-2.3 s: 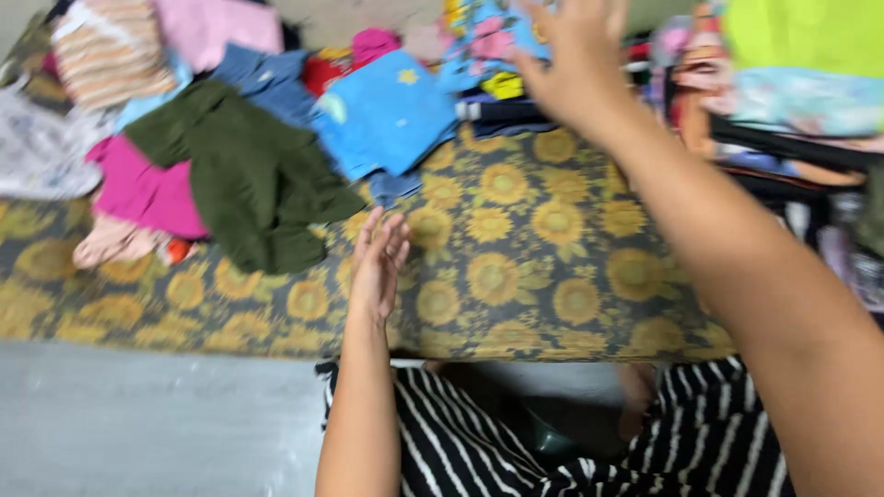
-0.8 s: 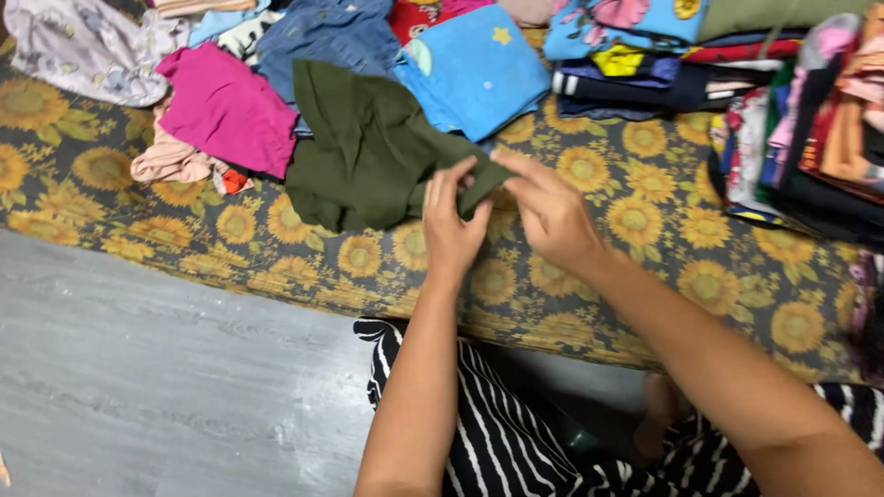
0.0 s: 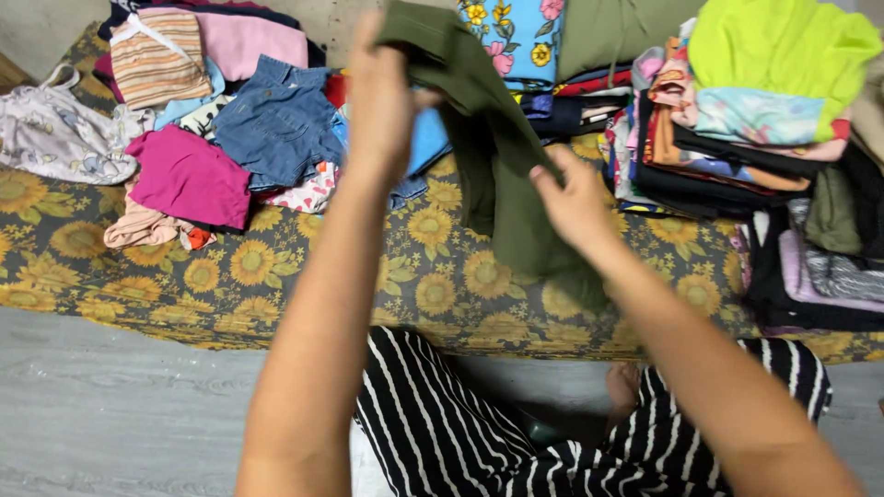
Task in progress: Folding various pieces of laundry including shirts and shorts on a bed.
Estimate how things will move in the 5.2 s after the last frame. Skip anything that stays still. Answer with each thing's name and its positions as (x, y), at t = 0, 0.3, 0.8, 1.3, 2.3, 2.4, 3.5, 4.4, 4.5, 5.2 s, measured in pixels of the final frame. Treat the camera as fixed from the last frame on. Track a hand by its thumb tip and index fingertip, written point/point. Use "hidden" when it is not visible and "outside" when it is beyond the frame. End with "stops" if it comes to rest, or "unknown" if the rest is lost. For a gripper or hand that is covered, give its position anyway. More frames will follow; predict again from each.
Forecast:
dark olive green shirt: (500, 159) (474, 117) (472, 150) (476, 106) (474, 228) (473, 224) (470, 261) (474, 275) (477, 285) (487, 289)
left hand: (395, 39)/(410, 12) outside (73, 29)/(113, 20) unknown
right hand: (533, 169)/(537, 152) (642, 124)/(642, 99) unknown

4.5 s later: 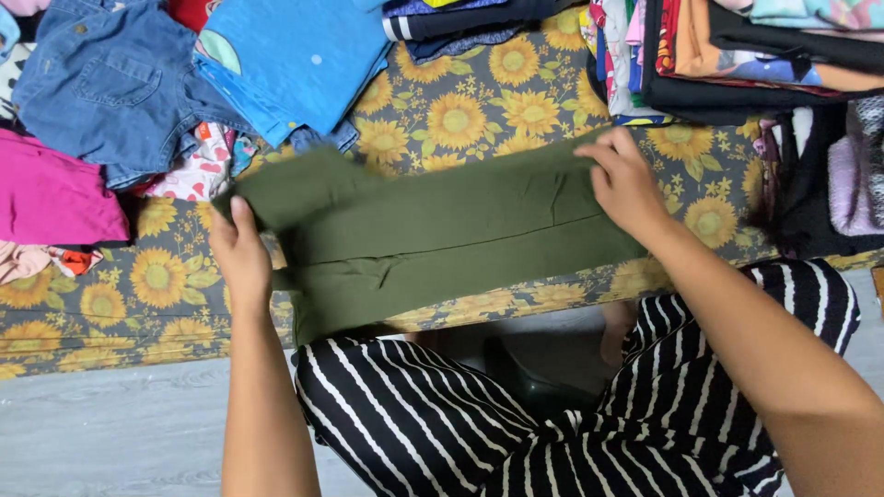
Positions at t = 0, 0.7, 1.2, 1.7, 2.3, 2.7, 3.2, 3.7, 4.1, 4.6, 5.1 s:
dark olive green shirt: (442, 235) (457, 233) (443, 229) (402, 239) (384, 241) (352, 244) (360, 243) (416, 119) (453, 193) (463, 186) (466, 184)
left hand: (241, 200)/(252, 191) (289, 220)/(259, 199) (400, 217)/(400, 204) (430, 226)/(430, 208) (429, 225)/(435, 199) (323, 229)/(316, 225) (314, 230)/(301, 226) (326, 201)/(337, 186) (405, 211)/(397, 200) (427, 208)/(407, 192) (439, 223)/(426, 220)
right hand: (597, 168)/(581, 152) (605, 183)/(633, 165) (540, 192)/(555, 160) (470, 238)/(466, 199) (451, 213)/(464, 181) (371, 272)/(358, 244) (379, 250)/(407, 223) (473, 202)/(445, 161) (487, 252)/(487, 216) (515, 183)/(521, 179) (524, 187)/(534, 181)

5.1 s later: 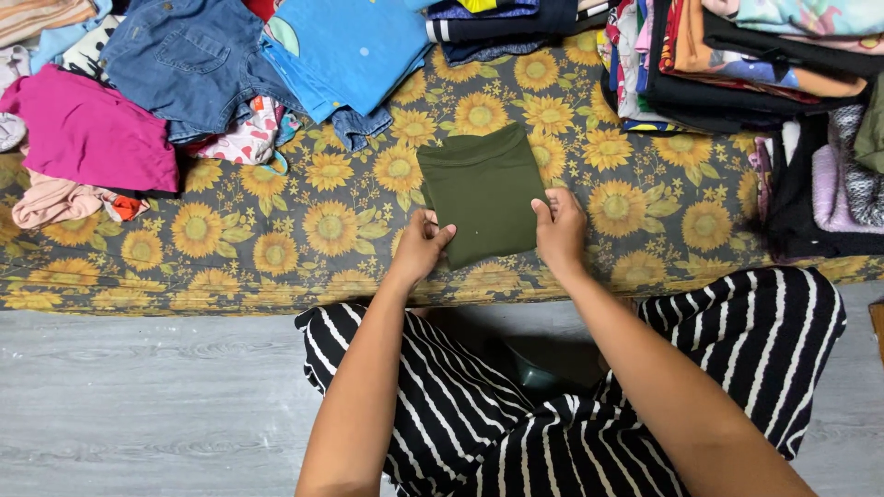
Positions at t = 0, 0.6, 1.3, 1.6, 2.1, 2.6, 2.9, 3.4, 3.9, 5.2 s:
dark olive green shirt: (482, 193) (473, 196) (520, 223) (784, 128) outside outside outside outside outside outside
blue denim button-up shirt: (191, 62) (191, 62) (191, 62) (191, 62) (191, 62) (191, 62) (191, 62) (191, 62) (191, 62) (197, 101)
left hand: (453, 227)/(441, 224) (447, 223)/(420, 207) (485, 221)/(477, 189) (476, 203)/(486, 177) (476, 211)/(482, 188) (485, 209)/(487, 190) (480, 215)/(483, 193) (472, 213)/(474, 192) (403, 197)/(406, 178) (302, 176)/(271, 171)
right hand: (535, 200)/(545, 195) (499, 219)/(506, 183) (546, 212)/(527, 216) (689, 88)/(704, 38) outside outside outside outside unknown

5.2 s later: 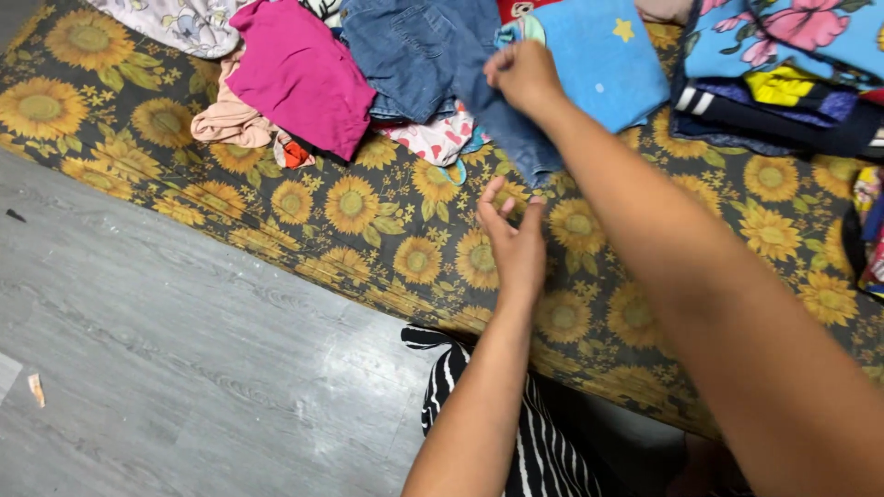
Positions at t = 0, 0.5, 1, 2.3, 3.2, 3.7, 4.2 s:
blue denim button-up shirt: (435, 58) (575, 132) outside outside outside outside (798, 357)
left hand: (543, 200)/(504, 177) (507, 213)/(463, 192) (565, 235)/(544, 207) outside outside (726, 354)/(768, 344) (634, 467)/(644, 435)

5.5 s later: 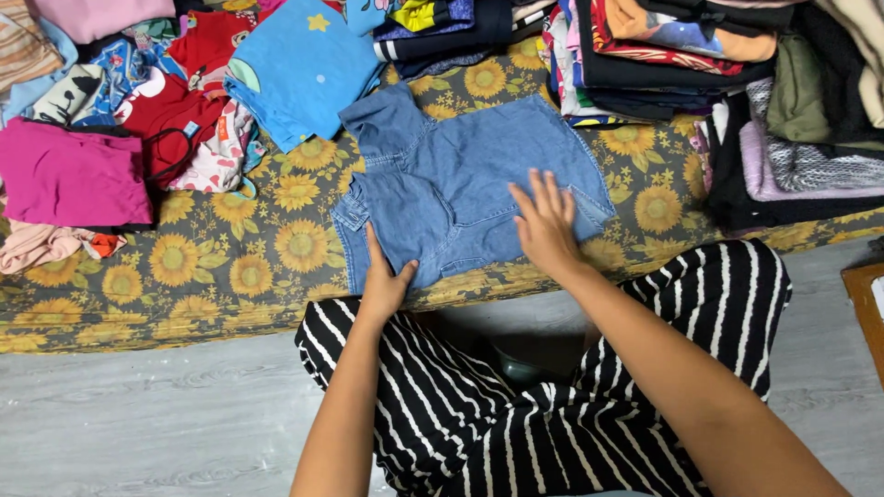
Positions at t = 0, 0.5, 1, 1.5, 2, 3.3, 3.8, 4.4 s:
blue denim button-up shirt: (477, 186) (487, 185) (468, 191) (474, 189) (477, 188) (462, 212) (477, 229) (476, 226)
left hand: (415, 263)/(364, 222) (425, 263)/(416, 238) (420, 270)/(419, 244) (442, 284)/(440, 260) (441, 278)/(439, 259) (373, 189)/(347, 152) (417, 263)/(407, 230) (407, 265)/(420, 234)
right hand: (515, 216)/(510, 183) (408, 201)/(405, 191) (545, 184)/(536, 176) (526, 212)/(522, 193) (496, 224)/(496, 190) (544, 156)/(537, 142) (564, 215)/(546, 193) (435, 188)/(429, 184)

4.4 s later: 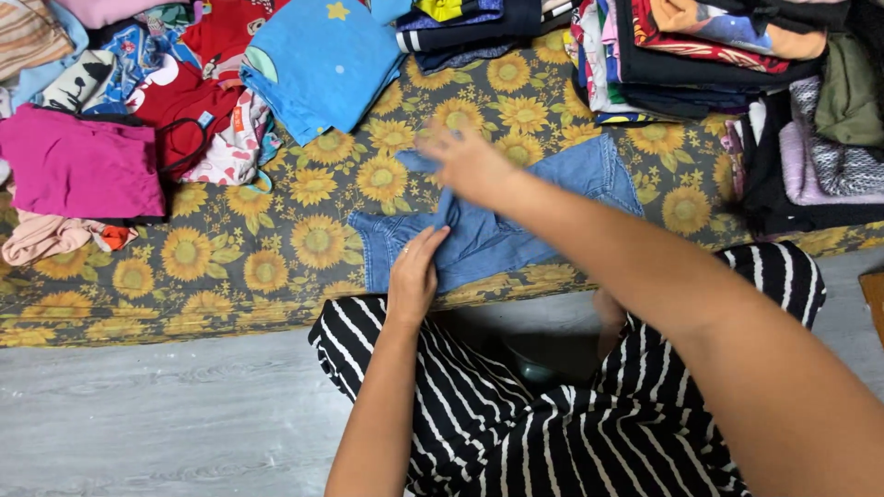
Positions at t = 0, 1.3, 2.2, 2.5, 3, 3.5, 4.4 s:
blue denim button-up shirt: (497, 221) (502, 225) (550, 198) (582, 192) (564, 202) (545, 210) (514, 233)
left hand: (426, 259)/(442, 228) (432, 238)/(411, 217) (495, 210)/(442, 150) (540, 196)/(523, 148) (541, 222)/(512, 196) (517, 227)/(498, 225) (501, 216)/(491, 201)
right hand: (457, 182)/(450, 177) (485, 242)/(482, 207) (497, 253)/(504, 227) (573, 224)/(569, 217) (596, 210)/(642, 183) (540, 227)/(546, 191) (538, 237)/(542, 207)

